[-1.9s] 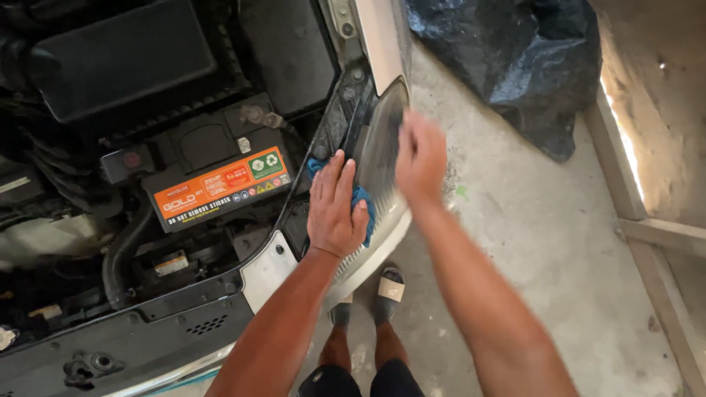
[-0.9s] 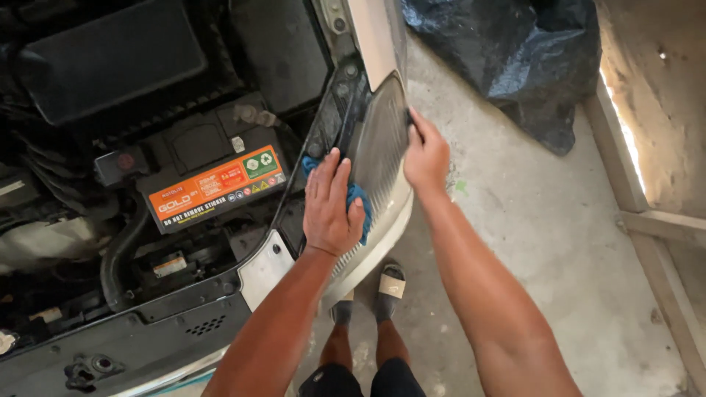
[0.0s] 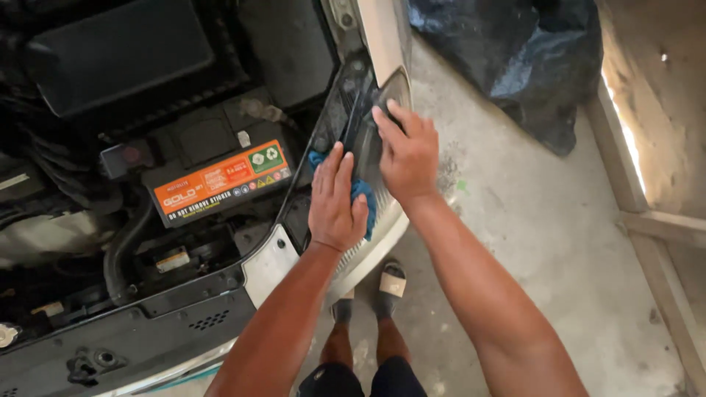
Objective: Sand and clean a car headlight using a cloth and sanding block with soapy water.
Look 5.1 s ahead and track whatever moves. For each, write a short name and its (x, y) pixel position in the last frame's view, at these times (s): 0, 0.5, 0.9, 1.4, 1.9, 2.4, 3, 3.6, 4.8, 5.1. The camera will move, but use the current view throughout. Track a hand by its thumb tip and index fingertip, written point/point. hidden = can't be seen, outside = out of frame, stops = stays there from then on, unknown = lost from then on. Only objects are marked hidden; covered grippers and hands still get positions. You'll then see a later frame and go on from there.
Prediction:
small blue cloth: (359, 192) (356, 197) (358, 192) (354, 183) (355, 82) (377, 209) (325, 188) (269, 307) (271, 360) (302, 365)
dark sanding block: (378, 118) (387, 109) (394, 102) (403, 108) (427, 218) (450, 233) (415, 250) (314, 297) (304, 345) (335, 331)
left hand: (362, 198)/(347, 157) (361, 196)/(346, 157) (360, 195)/(346, 156) (363, 191)/(347, 154) (394, 145)/(386, 100) (361, 254)/(369, 233) (330, 234)/(346, 211) (292, 314)/(280, 277) (284, 345)/(287, 322) (313, 333)/(313, 310)
right hand: (386, 148)/(375, 120) (398, 132)/(392, 110) (400, 118)/(395, 95) (408, 118)/(408, 97) (438, 211)/(429, 201) (462, 227)/(450, 213) (423, 242)/(412, 234) (321, 289)/(318, 275) (342, 370)/(319, 335) (370, 349)/(354, 319)

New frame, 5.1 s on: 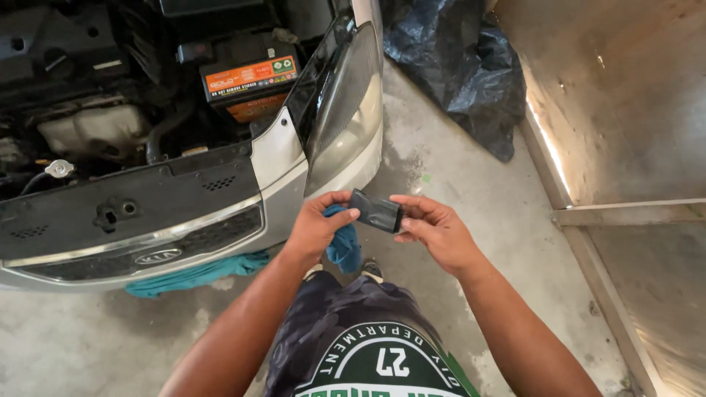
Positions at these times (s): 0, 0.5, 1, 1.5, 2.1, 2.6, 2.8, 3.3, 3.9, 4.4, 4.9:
small blue cloth: (343, 241) (352, 239) (348, 241) (348, 243) (348, 249) (348, 254) (354, 263) (350, 227) (333, 230) (365, 145) (424, 44)
dark sanding block: (375, 212) (387, 214) (382, 220) (385, 225) (382, 229) (380, 243) (389, 244) (387, 234) (405, 215) (434, 206) (477, 199)
left hand: (356, 214)/(357, 200) (367, 215)/(366, 201) (363, 217)/(363, 205) (361, 222)/(363, 207) (363, 228)/(366, 217) (367, 240)/(366, 233) (372, 244)/(371, 236) (371, 227)/(361, 223) (343, 218)/(338, 209) (384, 177)/(381, 139) (458, 93)/(463, 57)
right hand: (405, 223)/(393, 200) (413, 229)/(404, 208) (409, 239)/(397, 210) (407, 236)/(400, 219) (400, 239)/(397, 226) (397, 253)/(393, 229) (388, 246)/(388, 238) (391, 239)/(396, 229) (408, 219)/(407, 201) (434, 210)/(438, 189) (479, 203)/(483, 184)

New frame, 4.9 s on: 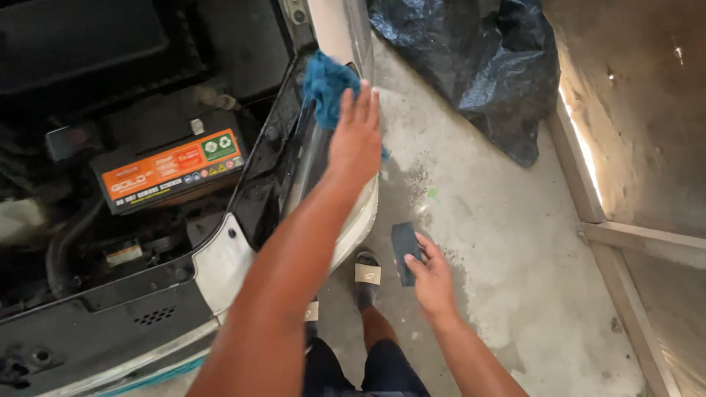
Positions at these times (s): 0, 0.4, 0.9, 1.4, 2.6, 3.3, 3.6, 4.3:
small blue cloth: (329, 88) (366, 213) (267, 219) (278, 186) (280, 179) stops
dark sanding block: (406, 253) (414, 253) (364, 152) (326, 188) (314, 202) (335, 98) (325, 197) (315, 118)
left hand: (375, 139)/(374, 100) (354, 245)/(362, 226) (293, 266)/(301, 241) (275, 194)/(271, 167) stops
right hand: (407, 258)/(413, 233) (419, 257)/(421, 235) (362, 164)/(365, 137) (321, 200)/(317, 184) (325, 222)/(308, 193) (340, 127)/(338, 110) (328, 215)/(319, 202) (327, 151)/(312, 123)

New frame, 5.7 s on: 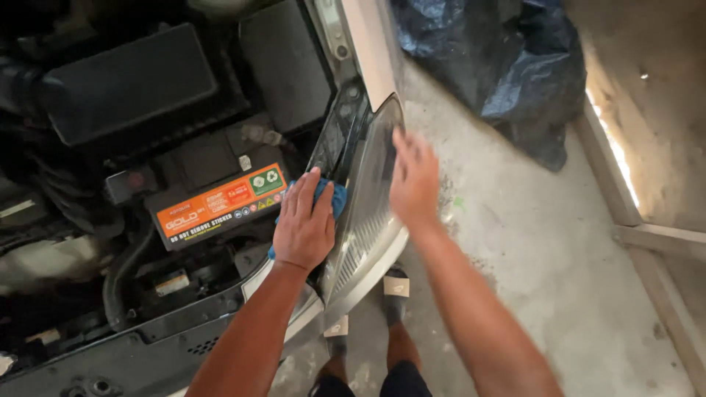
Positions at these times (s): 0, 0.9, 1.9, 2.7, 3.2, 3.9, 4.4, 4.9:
small blue cloth: (335, 197) (331, 200) (347, 185) (379, 152) (379, 150) (383, 144) (366, 159) (322, 204)
dark sanding block: (394, 140) (397, 177) hidden hidden hidden hidden (408, 144) (408, 174)
left hand: (330, 209)/(331, 181) (321, 212)/(322, 186) (340, 197)/(341, 171) (376, 165)/(378, 137) (377, 159)/(379, 131) (377, 150)/(377, 124) (360, 162)/(359, 138) (371, 185)/(379, 157)
right hand: (400, 155)/(396, 129) (397, 196)/(398, 168) (393, 198)/(379, 171) (430, 190)/(428, 166) (420, 182)/(412, 157) (421, 137)/(416, 109) (415, 156)/(413, 134) (408, 179)/(408, 162)

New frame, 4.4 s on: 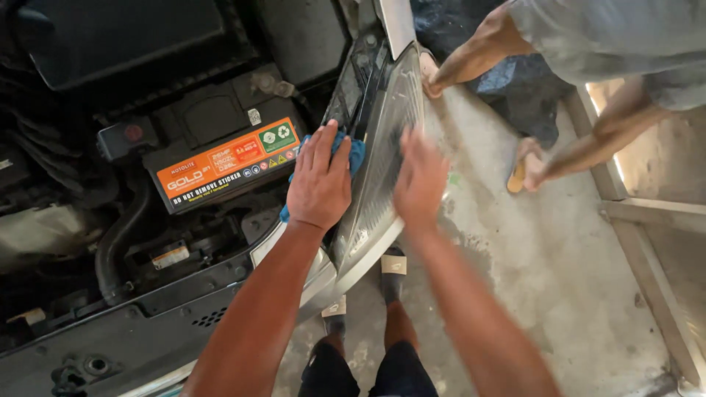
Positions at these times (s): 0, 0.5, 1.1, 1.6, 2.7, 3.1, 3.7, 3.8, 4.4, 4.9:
small blue cloth: (353, 152) (303, 199) (410, 155) (344, 195) outside outside outside outside outside outside
dark sanding block: (402, 143) (398, 171) (486, 181) (380, 214) outside outside outside outside outside outside
left hand: (346, 163)/(346, 135) (358, 188)/(369, 158) (435, 194)/(444, 178) (335, 206)/(322, 186) outside outside outside outside outside outside
right hand: (408, 158)/(407, 132) (398, 176)/(398, 157) (493, 175)/(489, 158) (386, 206)/(377, 192) outside outside outside outside outside outside

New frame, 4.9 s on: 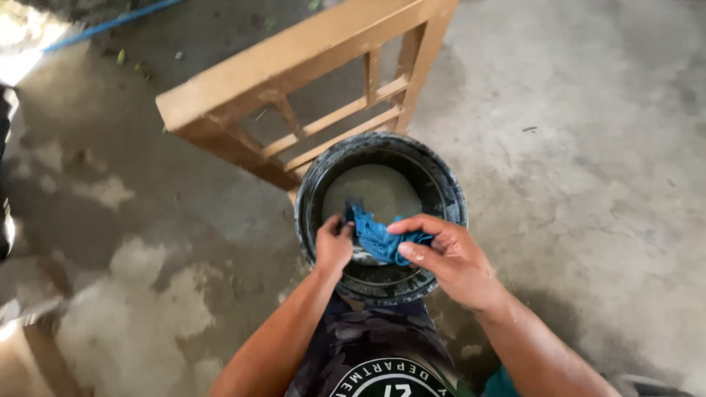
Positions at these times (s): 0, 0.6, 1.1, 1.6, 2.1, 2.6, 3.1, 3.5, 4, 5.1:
small blue cloth: (383, 238) (351, 242) (326, 243) (364, 210) (371, 224) (397, 272) (554, 358) outside outside outside
dark sanding block: (347, 218) (345, 235) (343, 252) (336, 243) (330, 238) (369, 257) (484, 308) (548, 369) (648, 375) outside
left hand: (350, 222)/(348, 216) (342, 259)/(349, 255) (342, 231)/(351, 222) (338, 238)/(350, 230) (331, 238)/(343, 231) (360, 264)/(381, 227) (488, 305)/(494, 285) (564, 366)/(581, 359) (661, 379)/(674, 375) outside
right hand: (397, 252)/(386, 239) (380, 202)/(387, 223) (347, 224)/(354, 236) (364, 197)/(373, 203) (375, 205)/(376, 205) (386, 254)/(384, 255) (542, 345)/(570, 343) (614, 384)/(620, 385) outside outside

